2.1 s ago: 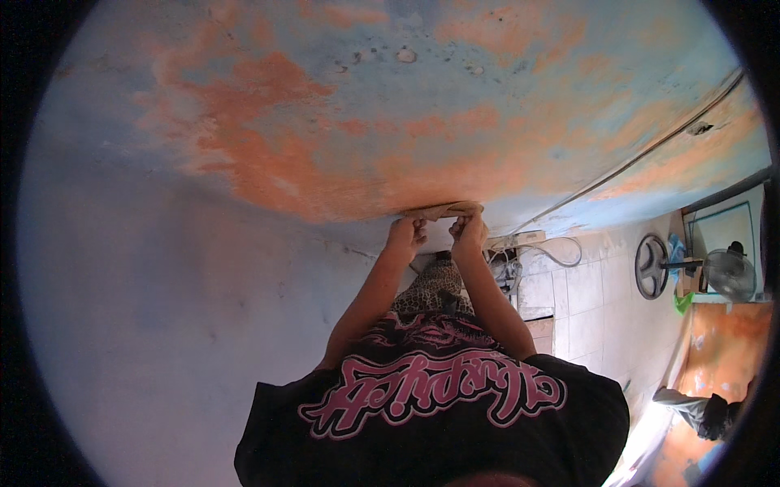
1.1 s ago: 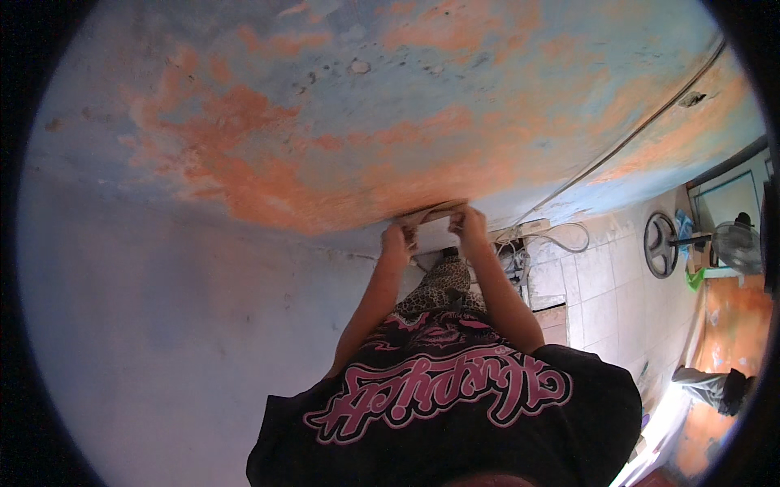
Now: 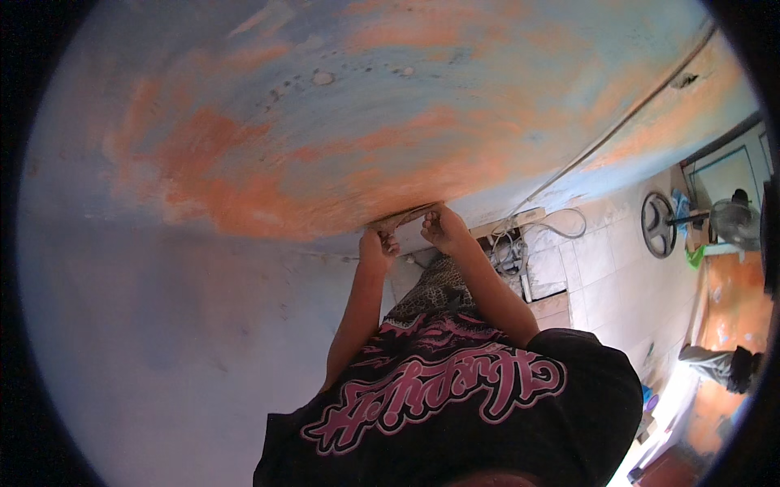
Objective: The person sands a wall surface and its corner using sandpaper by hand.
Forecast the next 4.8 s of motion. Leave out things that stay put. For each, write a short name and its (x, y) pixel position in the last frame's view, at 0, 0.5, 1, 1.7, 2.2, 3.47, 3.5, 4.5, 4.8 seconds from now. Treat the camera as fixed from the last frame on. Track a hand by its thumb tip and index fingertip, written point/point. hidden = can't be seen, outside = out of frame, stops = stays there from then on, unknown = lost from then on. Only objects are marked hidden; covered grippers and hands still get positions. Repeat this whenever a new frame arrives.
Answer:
brown sandpaper sheet: (403, 217) (435, 211) (435, 209) (443, 206) (406, 217) (399, 220) (396, 221) (434, 206) (404, 216)
left hand: (381, 220)/(390, 225) (413, 217)/(416, 225) (406, 214)/(413, 220) (411, 212)/(414, 218) (383, 216)/(391, 219) (375, 219)/(381, 224) (373, 220)/(378, 224) (395, 210)/(405, 214) (373, 220)/(385, 222)
right hand: (439, 205)/(439, 209) (468, 188)/(461, 197) (465, 189)/(455, 198) (472, 184)/(464, 195) (445, 197)/(433, 209) (433, 207)/(424, 217) (430, 208)/(421, 218) (460, 191)/(454, 198) (433, 205)/(429, 210)

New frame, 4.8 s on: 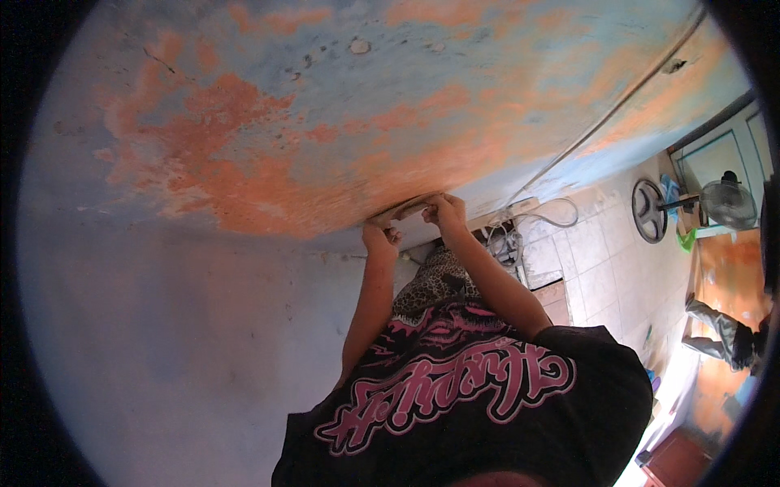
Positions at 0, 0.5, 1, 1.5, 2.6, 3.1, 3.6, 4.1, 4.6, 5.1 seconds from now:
brown sandpaper sheet: (405, 208) (405, 209) (389, 211) (389, 215) (409, 206) (446, 200) (436, 203) (420, 207) (448, 194) (436, 196)
left hand: (372, 213)/(384, 215) (371, 213)/(382, 216) (360, 217)/(370, 218) (364, 216)/(375, 220) (388, 215)/(394, 218) (416, 210)/(423, 213) (414, 213)/(421, 216) (402, 217)/(407, 217) (414, 202)/(420, 204) (415, 201)/(422, 200)
right hand: (435, 195)/(431, 201) (438, 189)/(424, 197) (416, 201)/(409, 212) (425, 199)/(419, 210) (444, 189)/(437, 201) (471, 179)/(465, 190) (465, 181)/(454, 194) (458, 182)/(450, 193) (478, 176)/(467, 185) (469, 182)/(461, 186)

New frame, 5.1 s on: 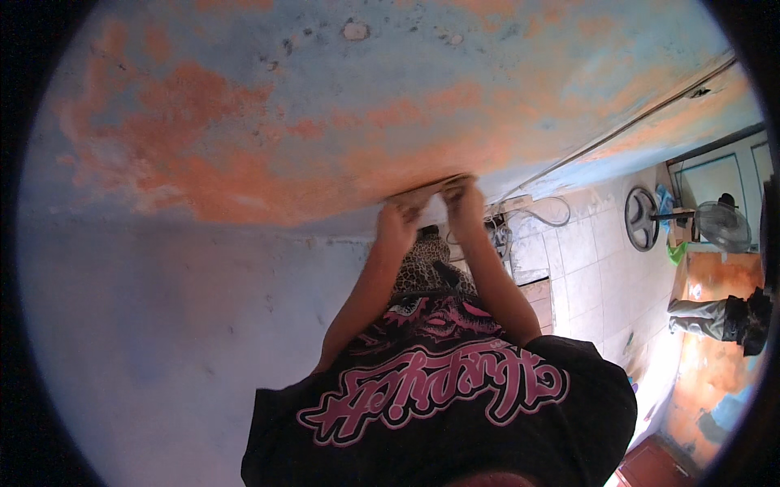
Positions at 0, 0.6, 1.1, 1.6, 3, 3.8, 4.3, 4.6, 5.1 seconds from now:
brown sandpaper sheet: (427, 191) (396, 199) (426, 196) (396, 204) (357, 211) (349, 215) (337, 219) (346, 216) (331, 220)
left hand: (404, 195)/(412, 194) (370, 201)/(378, 197) (392, 200)/(399, 198) (362, 207)/(369, 207) (326, 211)/(334, 206) (320, 215)/(327, 206) (319, 215)/(318, 209) (323, 216)/(324, 212) (306, 221)/(311, 214)
right hand: (462, 180)/(453, 183) (435, 183)/(425, 190) (456, 181)/(447, 185) (422, 191)/(418, 197) (391, 210)/(386, 214) (381, 217)/(376, 223) (363, 220)/(360, 228) (373, 214)/(370, 223) (361, 213)/(363, 222)

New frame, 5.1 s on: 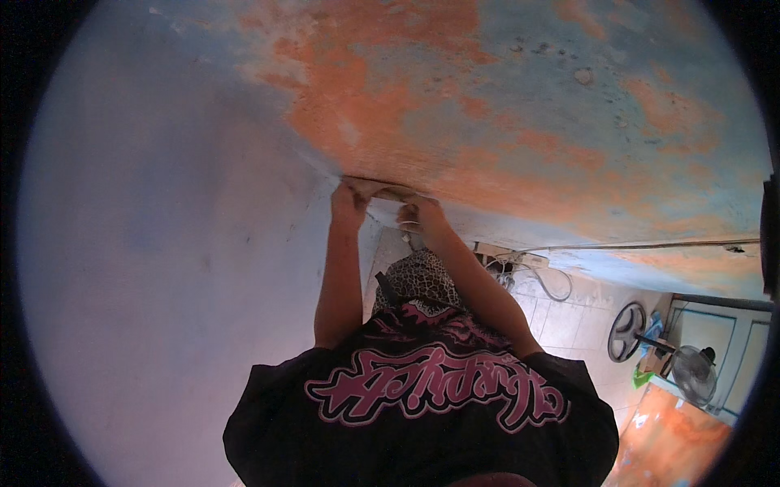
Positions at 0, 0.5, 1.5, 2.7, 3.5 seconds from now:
brown sandpaper sheet: (380, 187) (394, 193) (398, 195) (408, 199) (390, 191)
left hand: (356, 176)/(362, 173) (367, 189)/(378, 182) (370, 185)/(371, 177) (383, 184)/(381, 181) (372, 181)/(374, 180)
right hand: (414, 196)/(411, 205) (415, 196)/(411, 206) (414, 207)/(407, 213) (418, 217)/(416, 216) (444, 231)/(441, 234)

